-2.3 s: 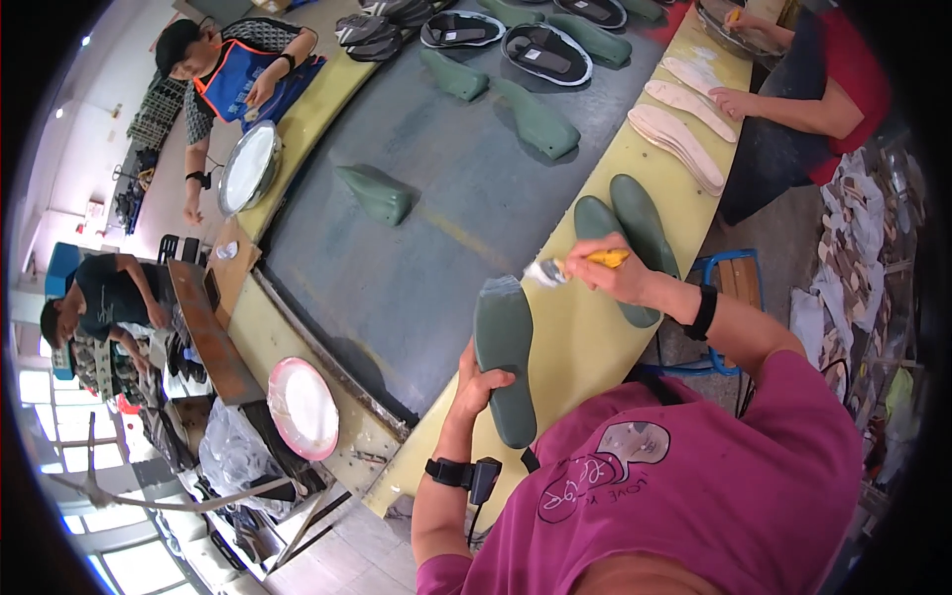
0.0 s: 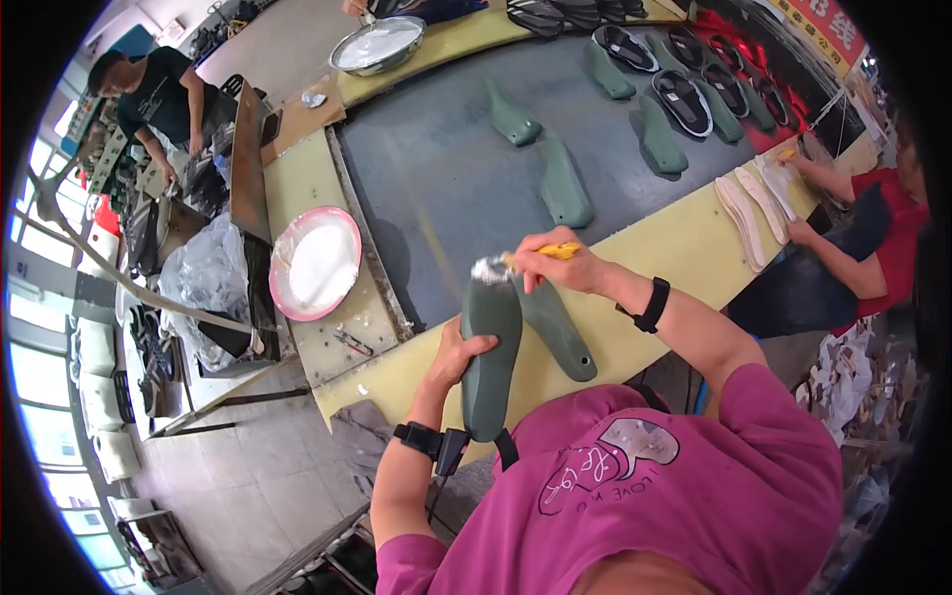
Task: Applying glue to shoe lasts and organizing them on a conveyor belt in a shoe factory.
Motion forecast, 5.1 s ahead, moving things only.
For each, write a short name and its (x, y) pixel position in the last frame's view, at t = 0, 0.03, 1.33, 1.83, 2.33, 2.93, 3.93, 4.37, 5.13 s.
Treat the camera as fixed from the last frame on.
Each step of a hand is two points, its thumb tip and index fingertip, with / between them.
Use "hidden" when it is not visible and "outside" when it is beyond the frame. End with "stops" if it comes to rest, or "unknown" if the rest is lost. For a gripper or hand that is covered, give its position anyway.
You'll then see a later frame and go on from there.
yellow-handled glue brush: (524, 259) (520, 260) (597, 274) (598, 272) (595, 256) (545, 241) (494, 220) (349, 293) (326, 304)
green shoe last: (491, 351) (491, 350) (424, 174) (430, 138) stops
green shoe last: (558, 327) (558, 327) (558, 327) (558, 327) (532, 327) (512, 335) (460, 229) (482, 217) (482, 217)
gray cloth rag: (361, 439) (361, 439) (361, 439) (361, 439) (361, 439) (361, 439) (361, 439) (369, 438) (381, 447)
left hand: (490, 336)/(487, 312) (489, 335)/(487, 312) (450, 224)/(419, 195) (483, 238)/(456, 222) (526, 334)/(500, 308) (510, 342)/(505, 313) (465, 249)/(440, 240) (383, 431)/(350, 431) (415, 426)/(374, 436)
right hand: (524, 257)/(524, 269) (522, 254)/(523, 268) (598, 307)/(595, 295) (596, 306)/(592, 293) (586, 276)/(584, 265) (543, 247)/(543, 255) (515, 237)/(505, 234) (364, 303)/(352, 296) (369, 413)/(340, 401)

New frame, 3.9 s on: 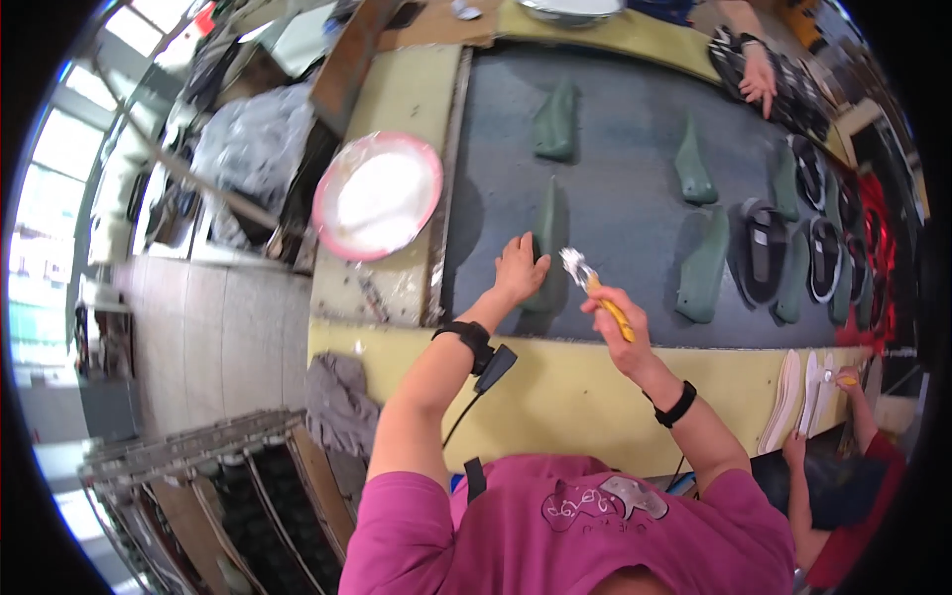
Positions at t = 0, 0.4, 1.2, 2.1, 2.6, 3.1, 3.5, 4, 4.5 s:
yellow-handled glue brush: (595, 290) (401, 256) (376, 249) stops
green shoe last: (549, 245) (578, 249) stops
green shoe last: hidden hidden hidden outside outside outside (342, 554) (507, 473) (517, 397)
green shoe last: hidden hidden (234, 573) (234, 573) (233, 563) (231, 548) (439, 443) (561, 383) (586, 398)
left hand: (540, 264)/(521, 238) (362, 391)/(330, 375) (393, 398)/(351, 385) (255, 583)/(245, 593) (245, 582)/(237, 583) outside (312, 567)/(324, 544) (440, 483)/(472, 457) (507, 430)/(494, 396)
right hand: (601, 309)/(593, 299) (411, 269)/(402, 257) (358, 364)/(336, 340) (297, 533)/(265, 516) (251, 571)/(237, 562) (229, 533)/(213, 507) (436, 391)/(449, 353) (567, 348)/(571, 315) (581, 415)/(585, 387)

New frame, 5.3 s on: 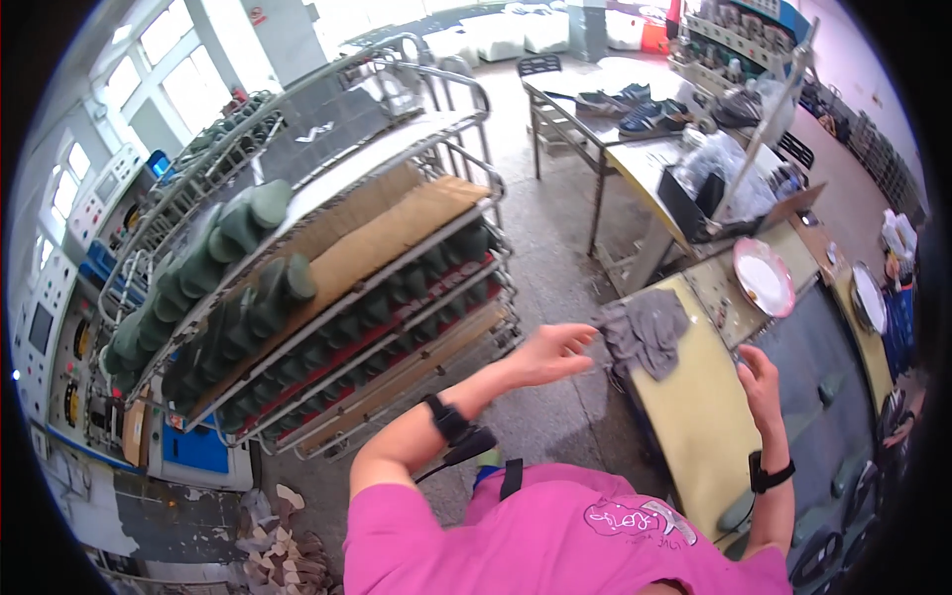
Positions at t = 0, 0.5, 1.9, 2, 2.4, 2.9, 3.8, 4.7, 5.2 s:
green shoe last: (241, 219) (245, 216) (558, 315) (602, 341) (681, 408) (724, 400) (755, 476) hidden hidden
green shoe last: (269, 202) (272, 206) (708, 392) (711, 412) (745, 392) (730, 464) (751, 517) hidden hidden
green shoe last: hidden hidden hidden hidden hidden hidden hidden (210, 268) (224, 237)
green shoe last: hidden hidden hidden hidden hidden hidden (238, 226) (216, 230) (298, 187)
left hand: (582, 363)/(591, 335) (256, 216)/(237, 198) (452, 326)/(489, 291) (513, 347)/(539, 315) (643, 396)/(652, 393) (683, 429)/(685, 408) (720, 494)/(748, 460) (218, 257)/(204, 250) (201, 240)/(205, 235)
right hand: (740, 369)/(741, 351) (288, 232)/(298, 199) (750, 362)/(742, 366) (750, 384)/(742, 385) (755, 389)/(758, 382) (709, 451)/(728, 436) (776, 481)/(787, 470) (235, 261)/(241, 242) (305, 173)/(307, 162)

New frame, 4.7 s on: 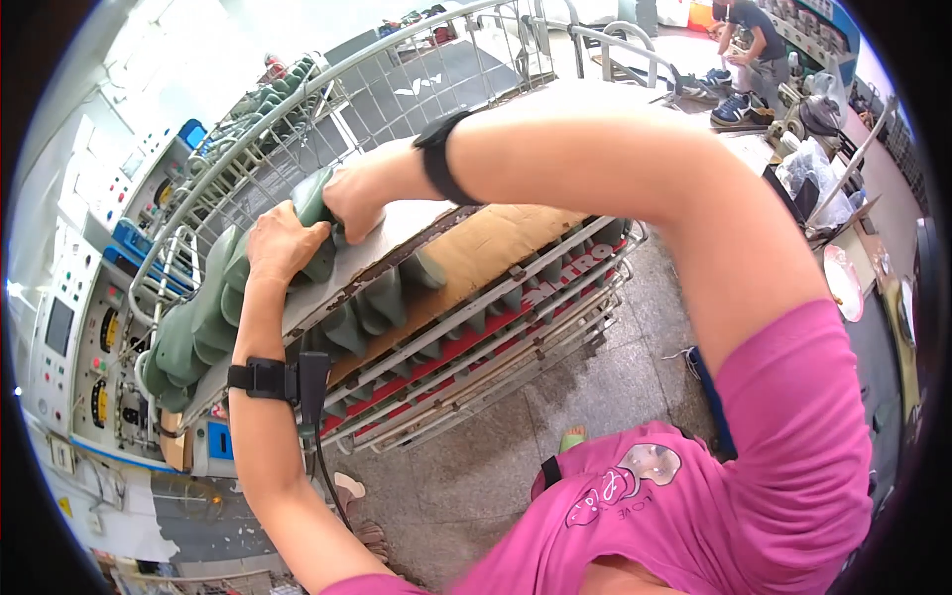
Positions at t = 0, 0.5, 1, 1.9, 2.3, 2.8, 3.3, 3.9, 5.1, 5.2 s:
yellow-handled glue brush: (840, 304) (840, 304) (840, 304) (840, 304) (836, 303) (857, 311) (833, 312) (888, 388) (874, 452) (874, 451)
green shoe last: (305, 245) (341, 202) (773, 267) (816, 375) (797, 370) (799, 369) (801, 366) (859, 370) (870, 367) (869, 365)
green shoe last: (317, 195) (450, 144) (833, 304) (805, 418) stops
left hand: (319, 231)/(293, 221) (302, 208)/(304, 201) (653, 270)/(651, 266) (788, 396)/(792, 373) (776, 383)/(779, 363) (793, 382)/(789, 353) (793, 367)/(785, 345) (837, 371)/(833, 357) (870, 366)/(869, 353) (868, 362)/(867, 349)
right hand: (357, 238)/(360, 211) (480, 127)/(471, 114) (875, 287)/(870, 269) (831, 344)/(841, 325) (832, 302)/(832, 305) (853, 311)/(850, 312) (828, 319)/(828, 316) (882, 396)/(882, 388) (862, 472)/(864, 465) (863, 472)/(865, 464)

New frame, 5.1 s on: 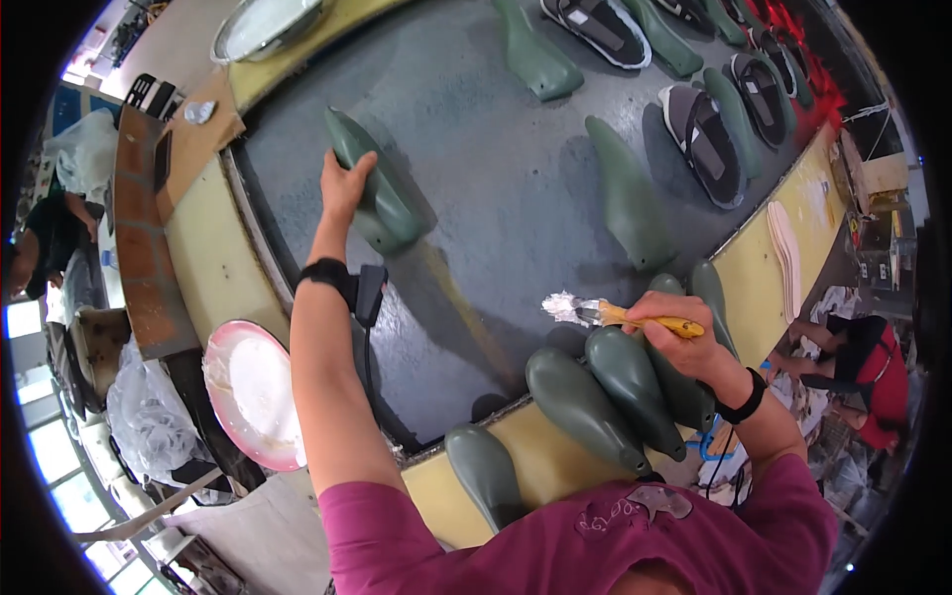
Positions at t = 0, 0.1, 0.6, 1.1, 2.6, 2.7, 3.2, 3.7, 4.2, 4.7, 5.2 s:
yellow-handled glue brush: (617, 315) (615, 318) (621, 425) (583, 488) (690, 394) (697, 403) (692, 431) (615, 475) (576, 451) (560, 454) (575, 426)
green shoe last: (585, 408) (585, 408) (585, 408) (585, 408) (585, 408) (585, 408) (547, 429) (540, 504) (479, 484) (461, 466) (392, 350)
green shoe last: (375, 186) (372, 188) (419, 191) stops
green shoe last: (485, 472) (485, 472) (483, 477) (469, 487) (525, 291) (559, 307) stops
left hand: (373, 157)/(349, 153) (366, 162)/(343, 156) (506, 472)/(467, 447) (473, 478)/(441, 449) (520, 301)/(477, 289) (550, 347)/(503, 322) (542, 420)/(507, 387) (537, 486)/(506, 439) (482, 459)/(452, 424) (504, 476)/(478, 456) (438, 360)/(391, 344)
right hand: (644, 326)/(630, 317) (645, 329)/(630, 320) (643, 405)/(626, 399) (596, 469)/(581, 464) (696, 387)/(681, 381) (701, 393)/(686, 386) (701, 412)/(684, 406) (625, 454)/(611, 450) (589, 433)/(576, 427) (572, 439)/(558, 434) (595, 410)/(582, 407)

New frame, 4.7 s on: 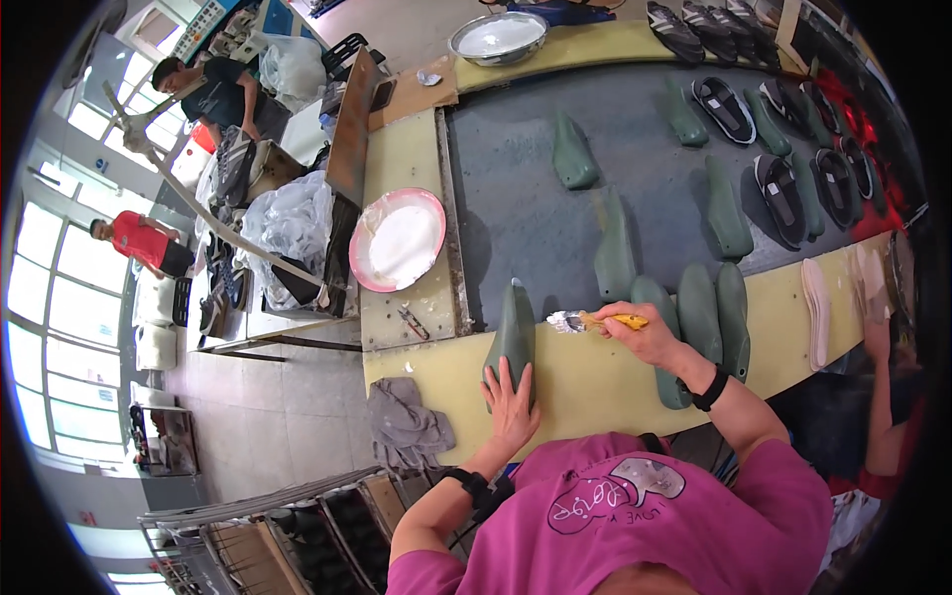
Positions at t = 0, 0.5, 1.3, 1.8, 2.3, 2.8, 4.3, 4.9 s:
yellow-handled glue brush: (595, 320) (612, 306) (643, 292) (695, 287) (714, 320) (657, 311) (422, 298) (418, 306)
green shoe last: (513, 345) (504, 255) (472, 147) (483, 155) stops
green shoe last: (663, 342) (663, 342) (663, 342) (659, 346) (611, 350) (572, 371) (505, 258) (505, 258)
left hand: (533, 404)/(525, 364) (526, 297)/(500, 267) (476, 171)/(468, 159) (674, 365)/(658, 326) (621, 357)/(599, 313) (573, 377)/(579, 334) (415, 409)/(387, 394) (440, 428)/(407, 414)
right hand: (606, 323)/(598, 320) (629, 312)/(620, 307) (664, 313)/(656, 305) (713, 302)/(701, 293) (728, 328)/(717, 320) (667, 320)/(660, 313) (438, 317)/(424, 308) (431, 394)/(403, 374)

